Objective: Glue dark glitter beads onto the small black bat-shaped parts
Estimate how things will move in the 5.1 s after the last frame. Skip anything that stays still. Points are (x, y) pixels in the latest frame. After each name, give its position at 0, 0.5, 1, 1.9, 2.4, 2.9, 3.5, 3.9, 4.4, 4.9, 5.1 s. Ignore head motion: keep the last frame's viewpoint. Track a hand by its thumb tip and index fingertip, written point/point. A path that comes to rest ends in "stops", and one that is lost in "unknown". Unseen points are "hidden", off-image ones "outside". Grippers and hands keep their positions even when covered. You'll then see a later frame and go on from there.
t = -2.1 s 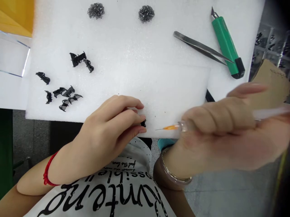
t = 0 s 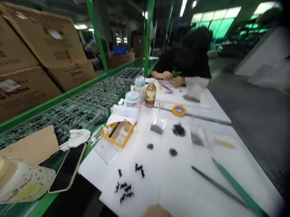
green utility knife: (238, 188) (238, 188) (238, 188) (238, 188) (238, 188) (238, 188) (238, 188) (238, 188) (238, 186) hidden outside
small black bat-shaped part: (143, 196) (127, 168) (133, 168) stops
small black bat-shaped part: (120, 173) hidden hidden outside outside outside outside outside outside outside outside
left hand: outside (125, 169)/(129, 165) (132, 166)/(133, 159) outside outside outside outside outside outside outside outside

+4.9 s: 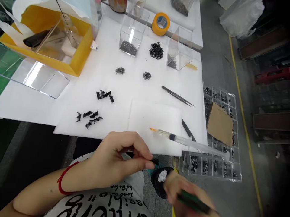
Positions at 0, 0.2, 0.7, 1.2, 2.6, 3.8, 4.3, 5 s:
clear glue syringe with orange needle: (187, 142) (187, 142) (187, 142) (187, 142) (187, 142) (187, 142) (187, 142) (192, 133)
green utility knife: (193, 202) (161, 184) (159, 174) (159, 170) (172, 171) hidden (182, 113) (182, 113)
small black bat-shaped part: (155, 162) (152, 169) (150, 162) (150, 157) (150, 147) (144, 139) (142, 134) (141, 135)
left hand: (151, 164)/(147, 163) (148, 170)/(143, 176) (147, 170)/(149, 174) (147, 163)/(143, 168) (143, 153)/(146, 159) (139, 139)/(142, 142) (144, 138)/(139, 132) (137, 136)/(141, 134)
right hand: (168, 179)/(162, 165) (157, 174)/(158, 153) (144, 169)/(148, 148) (144, 167)/(151, 148) (165, 166)/(161, 155) unknown

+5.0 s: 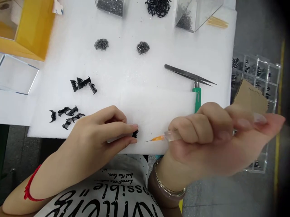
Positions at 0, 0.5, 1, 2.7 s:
clear glue syringe with orange needle: (211, 129) (200, 126) (198, 126) hidden
left hand: (130, 134)/(135, 132) (133, 134)/(132, 134) (132, 133)/(130, 136) (130, 133)/(132, 133)
right hand: (275, 118)/(265, 135) (246, 117)/(221, 113) (245, 112)/(228, 124) unknown

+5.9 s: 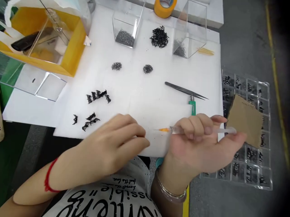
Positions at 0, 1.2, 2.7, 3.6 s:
clear glue syringe with orange needle: (197, 130) (225, 149) (182, 149) (186, 138)
small black bat-shaped part: hidden (156, 145) (136, 140) (136, 145)
left hand: (129, 143)/(142, 146) (146, 146)/(161, 137) (132, 139)/(132, 143) (139, 149)/(136, 143)
right hand: (249, 131)/(222, 124) (261, 159)/(261, 152) unknown

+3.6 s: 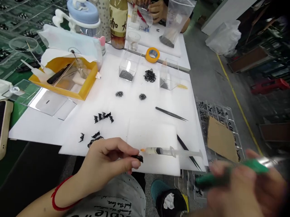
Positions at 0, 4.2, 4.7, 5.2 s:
green utility knife: hidden (164, 181) (159, 182) (153, 175)
small black bat-shaped part: (139, 159) (144, 164) stops
left hand: (140, 163)/(138, 158) (137, 167)/(144, 162) stops

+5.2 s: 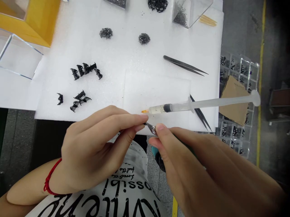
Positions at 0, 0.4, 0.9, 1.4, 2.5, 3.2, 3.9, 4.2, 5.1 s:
clear glue syringe with orange needle: (195, 105) (195, 105) (195, 105) (232, 103) (193, 107) (193, 107) (200, 107) (204, 107) (187, 101)
green utility knife: (159, 135) (179, 109) (201, 83) stops
small black bat-shaped part: (145, 124) (141, 118) (138, 114) (139, 111) stops
left hand: (134, 126)/(146, 118) (134, 118)/(144, 114) (134, 116)/(139, 106) (133, 113)/(140, 106) (134, 111)/(136, 110) (135, 111)/(136, 109) (134, 111)/(137, 110) (133, 112)/(136, 110) (132, 111)/(138, 109)

